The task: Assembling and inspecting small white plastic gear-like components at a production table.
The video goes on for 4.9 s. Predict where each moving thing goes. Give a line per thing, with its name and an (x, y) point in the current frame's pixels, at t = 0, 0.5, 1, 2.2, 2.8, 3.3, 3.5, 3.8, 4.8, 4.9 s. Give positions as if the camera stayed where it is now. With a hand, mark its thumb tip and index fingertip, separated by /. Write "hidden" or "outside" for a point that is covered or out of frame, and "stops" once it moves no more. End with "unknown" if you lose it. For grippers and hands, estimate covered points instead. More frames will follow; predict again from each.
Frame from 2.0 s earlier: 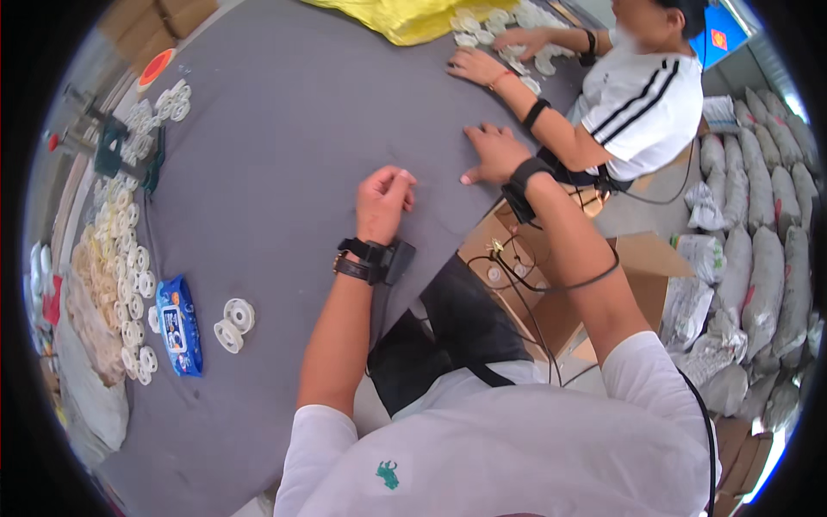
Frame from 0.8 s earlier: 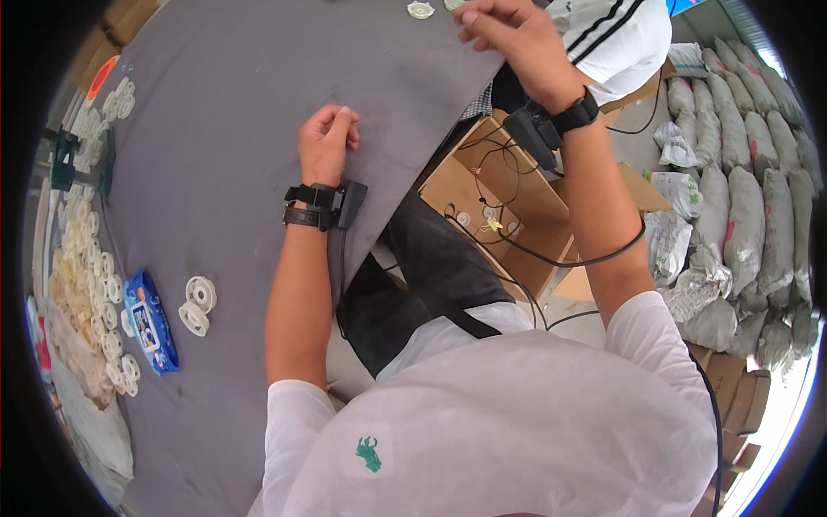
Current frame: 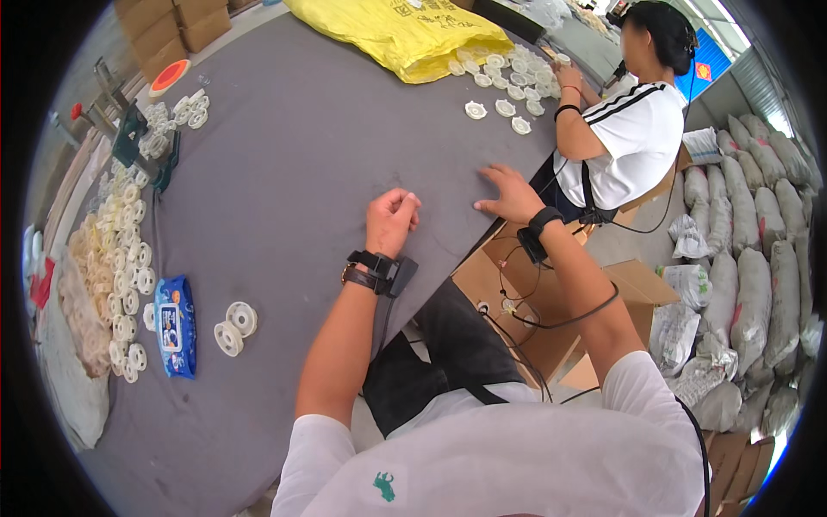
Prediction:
yellow woven sack: (398, 31) (398, 31) (398, 31) outside (363, 23) (349, 31) (349, 34) (359, 36) (376, 45) (376, 48)
left hand: (411, 194)/(417, 206) (410, 189)/(417, 201) (410, 196)/(416, 208) (422, 206)/(425, 214) (420, 209)/(425, 215) (432, 212)/(432, 215) (433, 210)/(430, 217) (432, 216)/(431, 218) (418, 208)/(422, 215) (421, 207)/(424, 215)
right hand: (479, 206)/(482, 172) (477, 201)/(482, 171) (472, 193)/(479, 172) (371, 61)/(380, 71) (366, 110)/(367, 106) (311, 98)/(308, 88) (310, 107)/(305, 99) (343, 95)/(339, 86) (395, 76)/(397, 68) (382, 82)/(388, 70)

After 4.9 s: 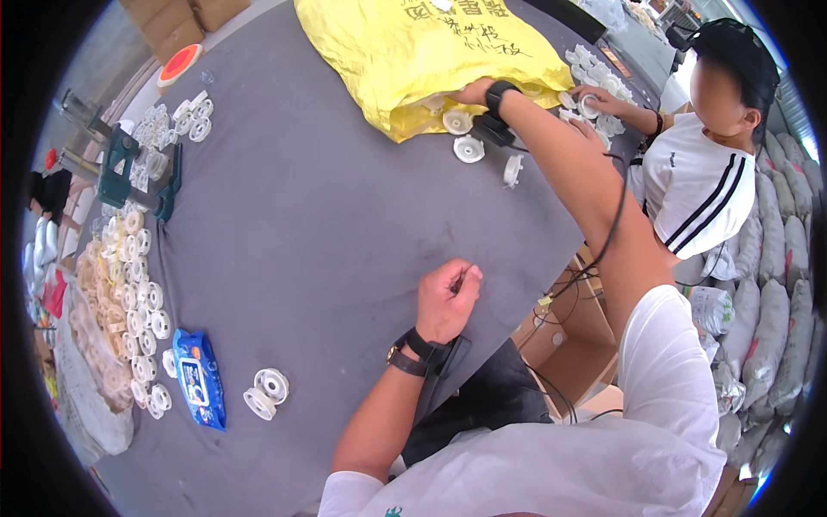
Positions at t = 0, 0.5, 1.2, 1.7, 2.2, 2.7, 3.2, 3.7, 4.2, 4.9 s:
yellow woven sack: (424, 54) (455, 119) stops
white plastic gear wheel: hidden hidden (489, 234) (493, 251) (577, 314) (591, 319) (586, 323) (576, 327) hidden hidden
white plastic gear wheel: (513, 169) (513, 169) (513, 169) (513, 169) (513, 169) (513, 169) (513, 169) (513, 169) (513, 169) (532, 208)
left hand: (474, 270)/(476, 278) (474, 267)/(478, 276) (454, 255)/(462, 267) (467, 258)/(472, 246) (459, 258)/(471, 258) (456, 258)/(468, 259) (457, 260)/(468, 261) (463, 261)/(473, 264) (469, 267)/(474, 277) (473, 270)/(478, 277)
right hand: (427, 91)/(432, 73) (449, 161)/(435, 147) (478, 243)/(473, 203) (496, 278)/(498, 227) (576, 328)/(577, 292) (591, 334)/(595, 304) (585, 339)/(590, 308) (584, 343)/(587, 310) (512, 231)/(510, 199) (551, 221)/(525, 164)

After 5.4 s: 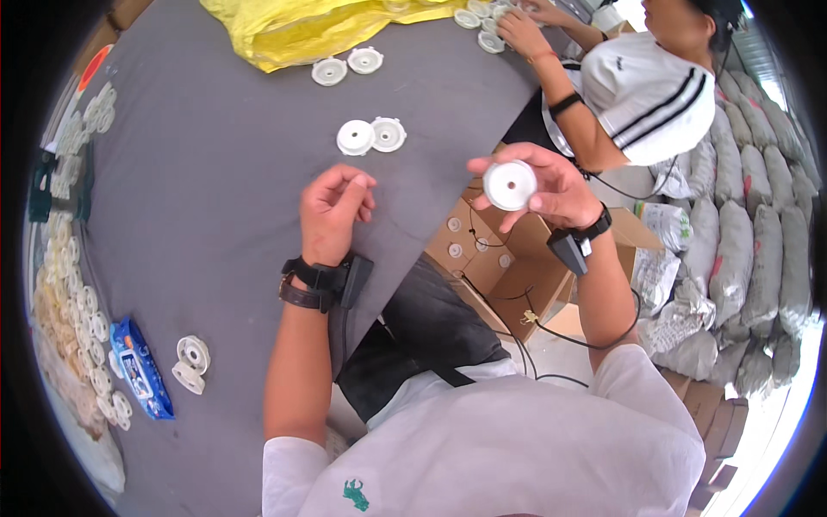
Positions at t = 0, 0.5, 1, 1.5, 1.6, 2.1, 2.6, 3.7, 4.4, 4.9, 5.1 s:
white plastic gear wheel: (355, 137) (355, 137) (355, 137) (358, 83) hidden hidden hidden hidden hidden hidden hidden
white plastic gear wheel: hidden hidden hidden hidden hidden hidden hidden hidden hidden (468, 26) (461, 63)
left hand: (365, 177)/(374, 186) (365, 175)/(375, 183) (372, 175)/(380, 185) (376, 177)/(385, 186) (374, 178)/(383, 187) (377, 179)/(386, 188) (373, 183)/(382, 192) (381, 182)/(389, 190) (378, 183)/(387, 192) stops
right hand: (535, 202)/(496, 159) (513, 207)/(484, 174) (500, 207)/(480, 188) (355, 103)/(336, 75) (343, 91)/(323, 68) (443, 58)/(426, 41) (461, 42)/(460, 24) (511, 18)/(512, 3) (487, 28)/(484, 28) (493, 27)/(486, 15) (481, 67)/(476, 49)

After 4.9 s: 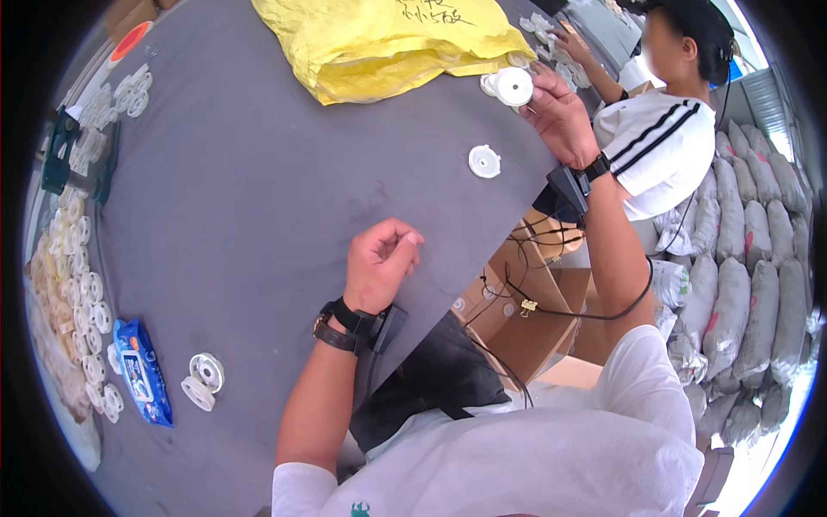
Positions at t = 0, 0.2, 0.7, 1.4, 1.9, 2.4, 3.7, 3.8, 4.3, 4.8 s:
white plastic gear wheel: (485, 162) (485, 162) (485, 162) (395, 201) (411, 222) (416, 227) (417, 238) (419, 239) (410, 231) (419, 228)
white plastic gear wheel: (513, 87) (503, 124) (482, 155) (453, 190) (430, 211) (432, 221) (438, 230) (439, 232) (437, 223) (438, 217)
left hand: (412, 234)/(419, 243) (412, 232)/(418, 241) (413, 233)/(417, 231) (409, 222)/(404, 205) (425, 242)/(406, 201) (432, 251)/(409, 193) (436, 254)/(422, 206) (436, 255)/(424, 207) (431, 246)/(422, 209) (437, 243)/(432, 210)
right hand: (536, 91)/(531, 77) (521, 131)/(518, 111) (484, 182)/(483, 154) (477, 207)/(464, 174) (435, 239)/(436, 181) (434, 253)/(434, 192) (436, 260)/(444, 203) (437, 261)/(444, 205) (434, 252)/(438, 196) (437, 251)/(437, 195)

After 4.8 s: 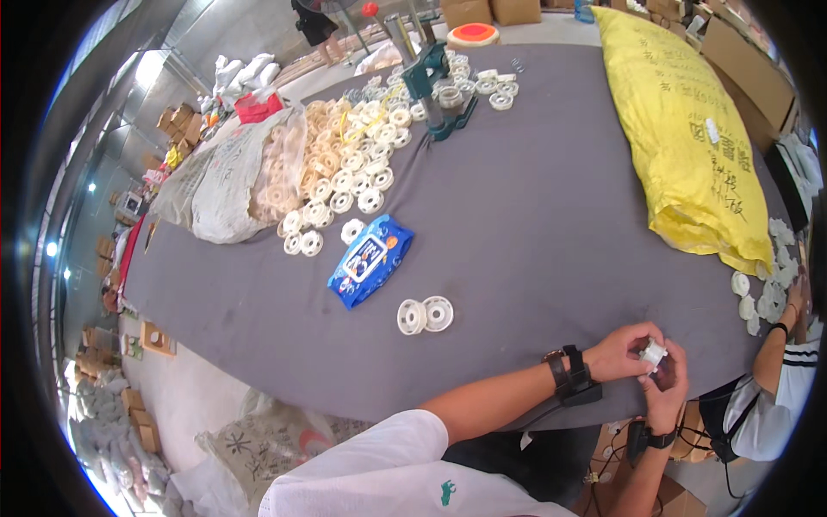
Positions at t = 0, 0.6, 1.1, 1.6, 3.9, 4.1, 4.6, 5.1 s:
left hand: (647, 371)/(661, 347) (646, 371)/(661, 348) (646, 371)/(662, 346) (645, 370)/(661, 346) (643, 371)/(659, 341) (643, 372)/(659, 343) (640, 366)/(656, 339) (649, 337)/(654, 327)
right hand: (641, 377)/(667, 340) (642, 381)/(665, 344) (642, 379)/(665, 341) (640, 379)/(662, 343) (639, 372)/(661, 346) (637, 371)/(660, 348) (636, 368)/(656, 346) (639, 358)/(659, 337)

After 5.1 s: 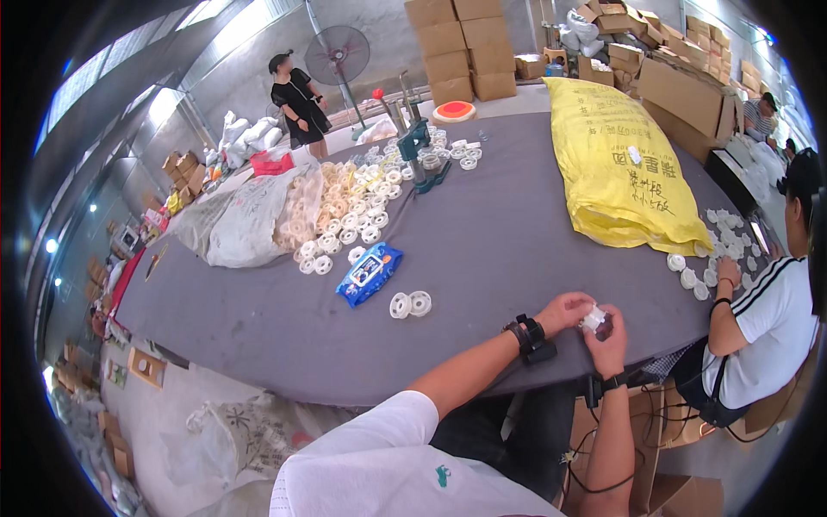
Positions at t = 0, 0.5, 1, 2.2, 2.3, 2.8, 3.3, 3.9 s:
white plastic gear wheel: (589, 317) (648, 391) (619, 444) hidden hidden hidden hidden hidden
white plastic gear wheel: (597, 321) (652, 397) (621, 450) hidden hidden hidden hidden hidden
left hand: (589, 309)/(595, 304) (582, 303)/(586, 306) (574, 299)/(579, 303) (572, 305)/(579, 305) (574, 307)/(580, 305) (594, 339)/(618, 322) (595, 357)/(617, 321) (596, 351)/(617, 319)
right hand: (586, 329)/(600, 309) (639, 402)/(658, 388) (634, 442)/(653, 432) (588, 502)/(589, 502) (574, 506)/(573, 505) (552, 504)/(552, 500) (552, 516)/(555, 512) outside

